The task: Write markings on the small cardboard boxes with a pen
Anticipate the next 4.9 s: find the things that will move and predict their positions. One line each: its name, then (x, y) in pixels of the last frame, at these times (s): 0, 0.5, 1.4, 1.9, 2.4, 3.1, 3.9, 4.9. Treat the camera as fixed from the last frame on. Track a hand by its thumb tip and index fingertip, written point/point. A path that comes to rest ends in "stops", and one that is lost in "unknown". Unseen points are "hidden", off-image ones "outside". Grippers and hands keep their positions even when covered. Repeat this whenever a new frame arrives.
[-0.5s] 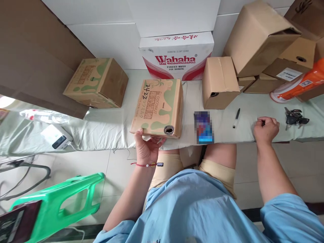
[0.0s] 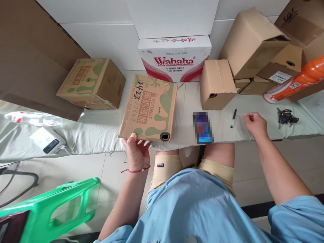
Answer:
coconut-print cardboard box marked 2422: (155, 108) (153, 106) (159, 112) stops
black and grey pen: (233, 117) (234, 119) (203, 126) (183, 117) (180, 120) (180, 122) (176, 126) (177, 128)
right hand: (244, 116)/(245, 117) (232, 118)/(234, 111) (188, 128)/(188, 124) (170, 125)/(172, 129) (170, 129)/(173, 133) (172, 132)/(175, 136) (164, 132)/(166, 137) (170, 136)/(172, 141)

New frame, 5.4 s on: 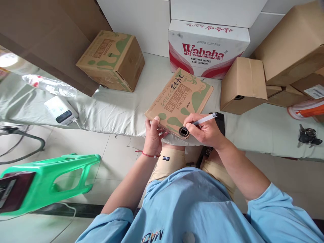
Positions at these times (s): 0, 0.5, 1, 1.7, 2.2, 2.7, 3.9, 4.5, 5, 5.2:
coconut-print cardboard box marked 2422: (179, 103) (180, 103) (180, 102) (165, 104) (151, 107) (160, 97) hidden (175, 121) (195, 120) (191, 127)
black and grey pen: (202, 121) (201, 117) (197, 117) (275, 132) (257, 130) (259, 122) stops
black smartphone: (217, 126) (217, 126) (217, 126) (217, 126) (217, 126) (221, 130) (221, 130) (240, 140) stops
left hand: (158, 116)/(156, 119) (158, 116)/(156, 119) (158, 116)/(156, 118) (140, 122)/(146, 117) (128, 128)/(131, 119) (168, 138)/(130, 114) unknown
right hand: (187, 125)/(187, 130) (188, 123)/(189, 128) (191, 126)/(194, 131) (248, 130)/(243, 130) (260, 134)/(261, 121) (208, 140)/(227, 129) (221, 145)/(230, 130) (231, 141)/(235, 116) (244, 125)/(235, 111) (243, 118)/(228, 111)

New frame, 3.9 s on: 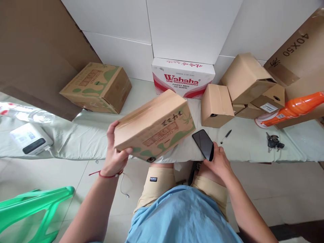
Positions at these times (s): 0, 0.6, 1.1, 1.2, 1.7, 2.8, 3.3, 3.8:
coconut-print cardboard box marked 2422: hidden (161, 140) (177, 139) (174, 146) (164, 131) (168, 144) (150, 142) (154, 135)
black smartphone: (204, 144) (210, 155) stops
right hand: (207, 158)/(214, 142) (209, 155)/(210, 132) (217, 141)/(211, 128) (216, 134)/(206, 128) (196, 141)/(197, 126) (206, 129)/(198, 128) (196, 137)/(191, 123) (187, 101)/(189, 112)

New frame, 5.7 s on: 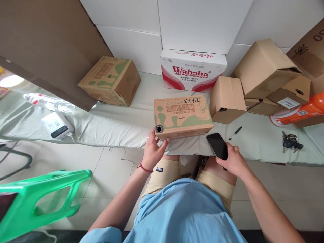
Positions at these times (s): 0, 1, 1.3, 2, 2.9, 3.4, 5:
coconut-print cardboard box marked 2422: (183, 116) (183, 117) (183, 117) (183, 117) (183, 117) (183, 117) (173, 117)
black smartphone: (218, 146) (173, 155) (170, 156) (165, 147) (187, 167) (216, 148) (214, 139)
left hand: (167, 138)/(160, 127) (162, 150)/(183, 152) (157, 151)/(175, 149) (154, 139)/(177, 144) (179, 158)/(198, 168) (205, 141)/(222, 148) (145, 124)/(151, 124)
right hand: (217, 157)/(224, 145) (184, 157)/(180, 148) (183, 157)/(177, 150) (202, 134)/(200, 120) (207, 163)/(203, 164) (225, 163)/(225, 163) (205, 119)/(198, 119)

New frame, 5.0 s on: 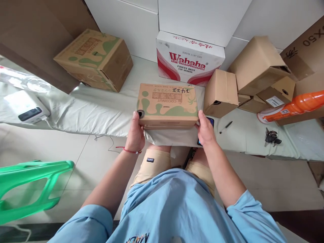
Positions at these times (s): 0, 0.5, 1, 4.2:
coconut-print cardboard box marked 2422: (168, 105) (137, 118) (194, 132) (262, 127)
coconut-print cardboard box: (95, 59) (95, 59) (95, 59) (101, 66)
left hand: (137, 111)/(143, 112) (103, 134)/(95, 124) (115, 147)/(132, 112) (79, 76)/(83, 84)
right hand: (200, 109)/(193, 110) (180, 125)/(175, 116) (230, 152)/(216, 140) (256, 162)/(260, 161)

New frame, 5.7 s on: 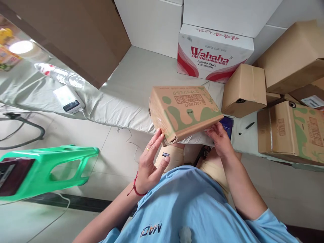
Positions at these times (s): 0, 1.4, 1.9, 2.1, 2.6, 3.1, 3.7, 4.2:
coconut-print cardboard box: (184, 112) (189, 126) (192, 139) (193, 136) (205, 140) (183, 138) (184, 131) (191, 105)
left hand: (169, 157)/(163, 135) (163, 149)/(159, 147) unknown
right hand: (206, 129)/(209, 120) (225, 133)/(222, 128) (238, 133)/(225, 131) (237, 134)/(225, 132) (239, 140)/(229, 137) (223, 146)/(220, 128) (214, 145)/(211, 134) (218, 121)/(220, 110)

